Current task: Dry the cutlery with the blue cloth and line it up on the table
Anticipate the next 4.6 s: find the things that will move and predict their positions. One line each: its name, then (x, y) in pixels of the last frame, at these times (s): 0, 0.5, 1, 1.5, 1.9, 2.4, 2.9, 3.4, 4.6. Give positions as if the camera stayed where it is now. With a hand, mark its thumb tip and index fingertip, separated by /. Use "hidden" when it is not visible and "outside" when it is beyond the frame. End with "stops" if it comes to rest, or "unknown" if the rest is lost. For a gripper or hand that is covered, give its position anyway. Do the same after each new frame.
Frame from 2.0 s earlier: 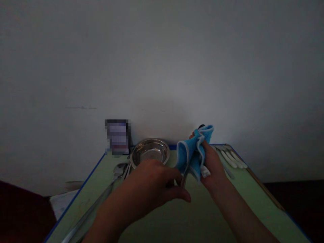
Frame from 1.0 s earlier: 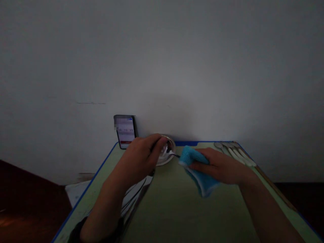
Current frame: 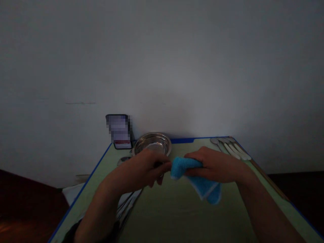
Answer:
blue cloth with white edging: (198, 180) (214, 169) (200, 167) (191, 172) (204, 173) (199, 160) (199, 153) (191, 160) (203, 182)
long steel spoon: (177, 167) (171, 162) (170, 167) (167, 164) (159, 166) (164, 161) (162, 158) (168, 159) (176, 164)
left hand: (174, 163)/(168, 177) (160, 168)/(159, 180) (179, 164)/(183, 169) (180, 158)/(177, 170) (176, 161)/(169, 175) (174, 158)/(174, 167) (170, 149)/(173, 153) (169, 142)/(161, 134) (169, 162)/(168, 178)
right hand: (186, 174)/(186, 175) (205, 158)/(204, 160) (190, 151)/(193, 157) (182, 163)/(188, 165) (199, 159)/(199, 164) (200, 143)/(201, 159) (204, 135)/(188, 140) (193, 143)/(187, 158) (189, 170)/(189, 173)

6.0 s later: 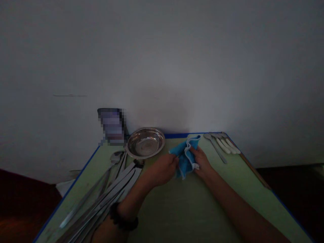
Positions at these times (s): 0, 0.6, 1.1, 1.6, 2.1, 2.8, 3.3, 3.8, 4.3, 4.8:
blue cloth with white edging: (185, 155) (180, 165) (182, 161) (178, 149) (175, 158) (182, 156) (179, 156) (181, 158) (179, 159) (186, 151)
long steel spoon: (180, 157) (173, 165) (175, 164) (175, 163) (175, 166) (174, 164) (176, 167) (175, 166) (176, 166) (182, 161)
left hand: (181, 159)/(179, 169) (176, 171)/(174, 182) (178, 171)/(178, 179) (176, 171)/(178, 179) (177, 173)/(178, 180) (175, 171)/(179, 177) (178, 175)/(179, 181) (174, 170)/(177, 181) (174, 174)/(177, 181) (178, 175)/(181, 187)
right hand: (188, 143)/(188, 144) (181, 157)/(177, 154) (187, 143)/(182, 145) (190, 142)/(186, 145) (182, 148)/(180, 147) (188, 145)/(183, 143) (183, 146)/(182, 148) (181, 155)/(181, 146) (185, 146)/(184, 152) (191, 141)/(188, 142)

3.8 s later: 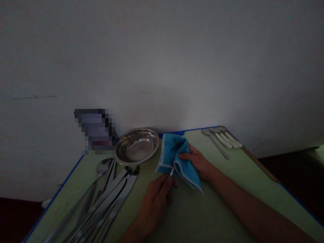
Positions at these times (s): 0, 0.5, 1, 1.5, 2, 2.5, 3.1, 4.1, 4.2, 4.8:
blue cloth with white edging: (178, 159) (177, 161) (184, 150) (180, 161) (195, 195) (220, 185) (215, 197) (224, 188) (219, 190) (183, 153)
long steel spoon: (173, 170) (174, 170) (180, 163) (179, 157) (181, 176) (190, 171) (194, 180) (193, 174) (191, 175) (183, 156)
left hand: (171, 175)/(176, 189) (172, 180)/(177, 187) (176, 182)/(181, 195) (180, 183)/(178, 190) (165, 171)/(168, 183) (168, 173)/(174, 176) (174, 179)/(178, 194) (169, 175)/(174, 192) (169, 175)/(173, 191) (177, 181)/(178, 188)
right hand: (179, 156)/(177, 145) (182, 145)/(181, 152) (188, 138)/(185, 140) (181, 145)/(181, 155) (176, 184)/(186, 188) (198, 174)/(208, 177) (189, 187)/(202, 188) (197, 178)/(208, 181) (194, 180)/(205, 182) (185, 138)/(183, 145)

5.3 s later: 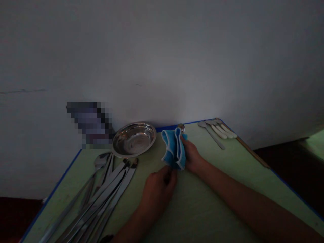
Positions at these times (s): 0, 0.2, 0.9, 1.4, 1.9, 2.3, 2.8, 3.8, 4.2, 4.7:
blue cloth with white edging: (174, 148) (176, 146) (173, 145) (177, 140) (175, 148) stops
left hand: (175, 171)/(174, 183) (177, 173)/(171, 188) (173, 168)/(175, 177) (174, 170)/(173, 186) (174, 169)/(174, 183) (176, 172)/(176, 186) (174, 170)/(174, 186) (103, 128)/(87, 111) (108, 129)/(98, 115) (108, 130)/(97, 117)
right hand: (178, 134)/(175, 140) (179, 132)/(177, 138) (178, 135)/(178, 132) (180, 131)/(179, 131) (176, 138)/(176, 136) (178, 135)/(177, 139) stops

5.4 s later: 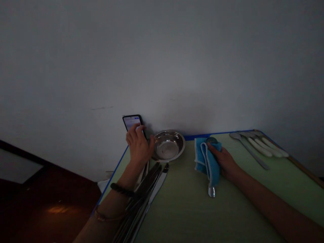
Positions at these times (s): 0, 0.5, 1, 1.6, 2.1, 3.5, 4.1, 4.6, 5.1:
blue cloth with white edging: (208, 159) (214, 154) (205, 156) (204, 151) (207, 150) (203, 155) stops
long steel spoon: (212, 166) (218, 162) (207, 158) (207, 158) (208, 158) (203, 162) (204, 162) stops
left hand: (153, 136)/(146, 127) (206, 181)/(207, 175) (198, 177)/(201, 171) (201, 176)/(201, 169) (201, 178)/(205, 172) (202, 181)/(201, 169) (140, 128)/(127, 115) (142, 139)/(138, 135) (143, 146)/(143, 140)
right hand: (206, 144)/(206, 149) (214, 139)/(210, 144) (208, 145)/(206, 145) (213, 139)/(209, 140) (219, 137)/(211, 141) (208, 142)/(205, 143) (207, 142)/(205, 144) stops

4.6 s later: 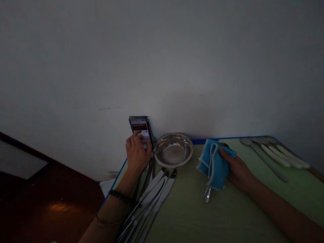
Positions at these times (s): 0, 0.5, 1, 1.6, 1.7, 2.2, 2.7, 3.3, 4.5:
blue cloth with white edging: (215, 163) (215, 164) (215, 164) (215, 164) (215, 164) (215, 165) (216, 163) (217, 159) (220, 155)
long steel spoon: (215, 171) (216, 172) (216, 173) (216, 173) (216, 173) (216, 174) (217, 172) (218, 165) (223, 165)
left hand: (149, 142)/(145, 137) (149, 149)/(149, 143) (150, 148)/(149, 139) (148, 147)/(146, 142) (148, 147)/(146, 142) (148, 151)/(148, 140) (184, 163)/(185, 155) (213, 178)/(209, 168) (216, 183)/(222, 185)
right hand: (218, 148)/(215, 150) (217, 148)/(214, 149) (217, 149)/(214, 150) (217, 149)/(213, 149) (217, 149)/(214, 150) (217, 149)/(214, 150) (219, 149)/(216, 149) (223, 148)/(218, 146) (228, 144)/(221, 145)

